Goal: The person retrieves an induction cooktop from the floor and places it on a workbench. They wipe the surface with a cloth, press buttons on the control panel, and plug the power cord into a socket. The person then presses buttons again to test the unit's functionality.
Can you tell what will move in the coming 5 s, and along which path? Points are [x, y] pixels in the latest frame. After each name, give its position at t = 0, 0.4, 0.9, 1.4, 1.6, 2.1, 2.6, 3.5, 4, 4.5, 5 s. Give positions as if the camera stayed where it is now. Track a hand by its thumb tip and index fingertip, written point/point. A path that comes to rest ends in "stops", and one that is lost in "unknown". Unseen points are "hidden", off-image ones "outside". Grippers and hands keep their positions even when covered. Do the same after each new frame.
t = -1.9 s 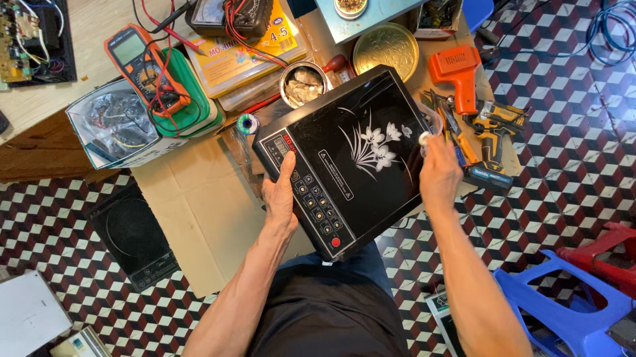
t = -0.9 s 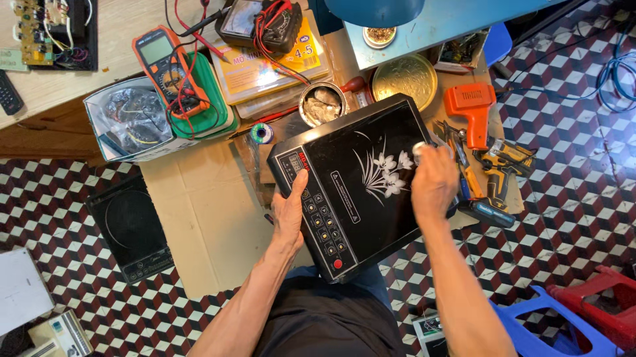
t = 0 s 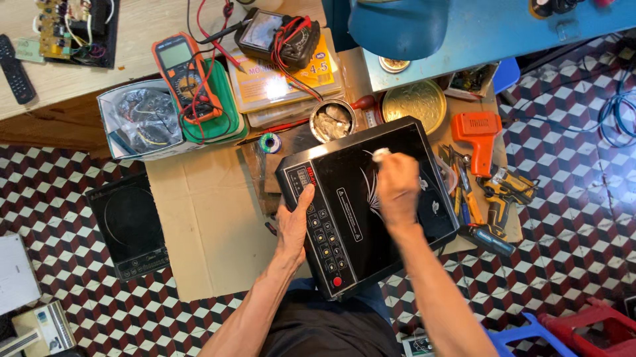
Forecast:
black induction cooktop with white flower print: [366, 206] [363, 205] [362, 204] [370, 206] [367, 207] [371, 210] [505, 216] [285, 220] [176, 245] [181, 228] [195, 218]
small white cloth wad: [381, 155] [334, 160] [368, 138] [414, 121] [439, 183] hidden hidden hidden hidden hidden hidden
left hand: [310, 190]/[312, 186] [309, 188]/[311, 186] [309, 192]/[311, 189] [305, 194]/[309, 193] [305, 196]/[307, 195] [316, 192]/[312, 187] [479, 287]/[489, 229] [201, 223]/[205, 210] [156, 295]/[183, 281] [218, 272]/[227, 267] [229, 266]/[229, 263]
right hand: [386, 167]/[383, 158] [344, 178]/[339, 164] [377, 151]/[374, 141] [420, 126]/[419, 121] [443, 189]/[444, 185] [455, 160]/[457, 149] [515, 214]/[496, 198] [392, 166]/[379, 172] [177, 185]/[194, 170] [190, 175]/[194, 158] [328, 251]/[333, 241]

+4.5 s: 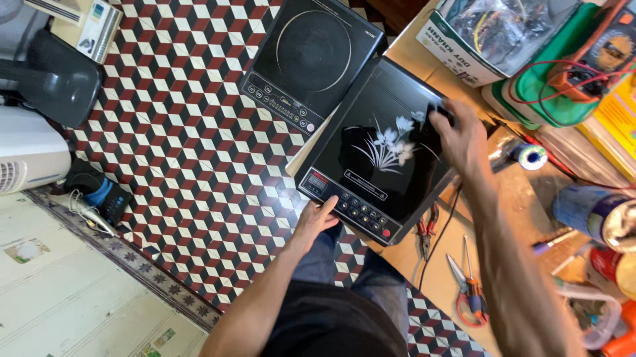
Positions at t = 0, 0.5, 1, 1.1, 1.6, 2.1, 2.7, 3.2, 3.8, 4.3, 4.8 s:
black induction cooktop with white flower print: [380, 152] [392, 153] [394, 160] [395, 161] [397, 170] stops
left hand: [336, 198]/[334, 195] [347, 203]/[336, 191] [352, 200]/[342, 188] [352, 199]/[342, 191] [330, 200]/[320, 199] [303, 216]/[308, 207] [315, 225]/[323, 215] [321, 230]/[328, 222] [318, 235]/[323, 227] [324, 235]/[332, 225] [330, 228]/[340, 217]
right hand: [434, 115]/[447, 100] [438, 287]/[440, 278] [411, 327]/[416, 319] [404, 327]/[410, 317] [371, 296]/[383, 282] [362, 255]/[376, 246] [357, 261]/[371, 250] [358, 260]/[375, 249] [362, 260]/[375, 255] [360, 260]/[373, 256] [356, 263]/[369, 259]

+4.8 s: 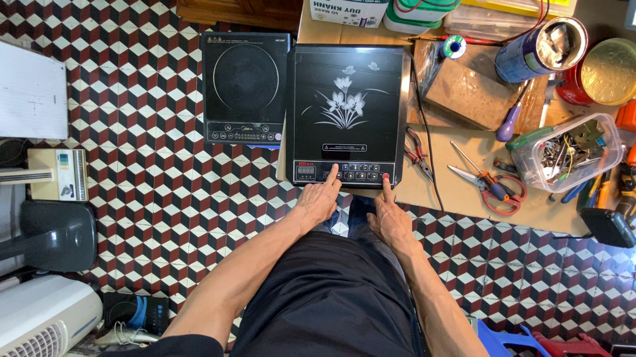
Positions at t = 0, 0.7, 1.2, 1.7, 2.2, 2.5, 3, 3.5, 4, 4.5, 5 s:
black power cord with pale plug: [431, 159] [431, 159] [431, 159] [431, 159] [431, 159] [431, 159] [431, 159] [431, 159] [431, 159] [433, 166] [443, 165]
left hand: [331, 202]/[334, 188] [332, 200]/[334, 185] [331, 203]/[335, 184] [345, 203]/[347, 185] [337, 207]/[345, 184] [338, 202]/[344, 186] [329, 218]/[336, 200] [330, 217]/[337, 201] [334, 212]/[338, 197] [335, 218]/[339, 197] [372, 230]/[374, 204]
right hand: [369, 217]/[378, 208] [370, 217]/[379, 207] [371, 217]/[378, 205] [371, 218]/[379, 209] [371, 217]/[379, 209] [367, 214]/[375, 201] [365, 213]/[373, 204] [366, 216]/[374, 208] [365, 221]/[372, 213] [432, 199]/[443, 199] [450, 200]/[453, 204]

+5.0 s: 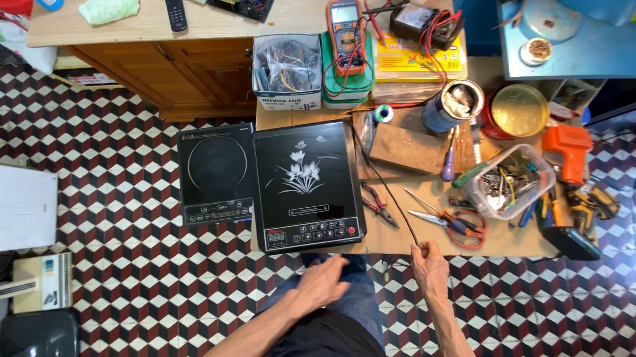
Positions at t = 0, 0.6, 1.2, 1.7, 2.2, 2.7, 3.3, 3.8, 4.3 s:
black power cord with pale plug: [399, 210] [432, 213] [362, 238] [394, 224] [439, 264] [634, 187] outside outside [621, 82]
left hand: [349, 285]/[346, 258] [469, 242]/[485, 253] [343, 194]/[339, 172] [402, 219]/[405, 221] [413, 209]/[393, 222] [434, 208]/[410, 216] [422, 171]/[412, 173] [486, 67]/[478, 61] [493, 15]/[484, 0]
right hand: [415, 242]/[420, 245] [523, 297]/[472, 276] [615, 346]/[614, 345] [558, 312]/[556, 296] [581, 218]/[547, 211] outside outside outside/[590, 18] outside/[614, 16]

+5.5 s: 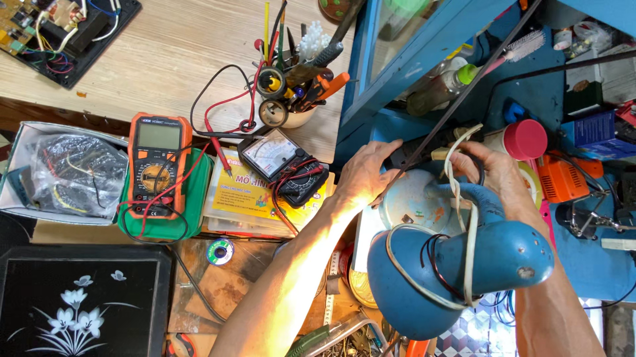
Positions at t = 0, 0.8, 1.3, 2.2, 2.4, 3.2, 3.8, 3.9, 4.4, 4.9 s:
black induction cooktop with white flower print: [84, 307] [84, 307] [84, 307] [84, 307] [84, 307] [100, 304] [115, 307] [118, 306] [124, 302] [125, 300]
black power cord with pale plug: [199, 293] [198, 288] [198, 296] outside outside outside stops
left hand: [400, 174]/[398, 141] [401, 174]/[400, 142] [402, 174]/[399, 141] [283, 326]/[284, 301] outside outside outside outside outside outside
right hand: [451, 156]/[444, 151] [447, 158]/[438, 149] [446, 160]/[442, 140] outside [352, 335]/[347, 329] outside outside outside outside outside

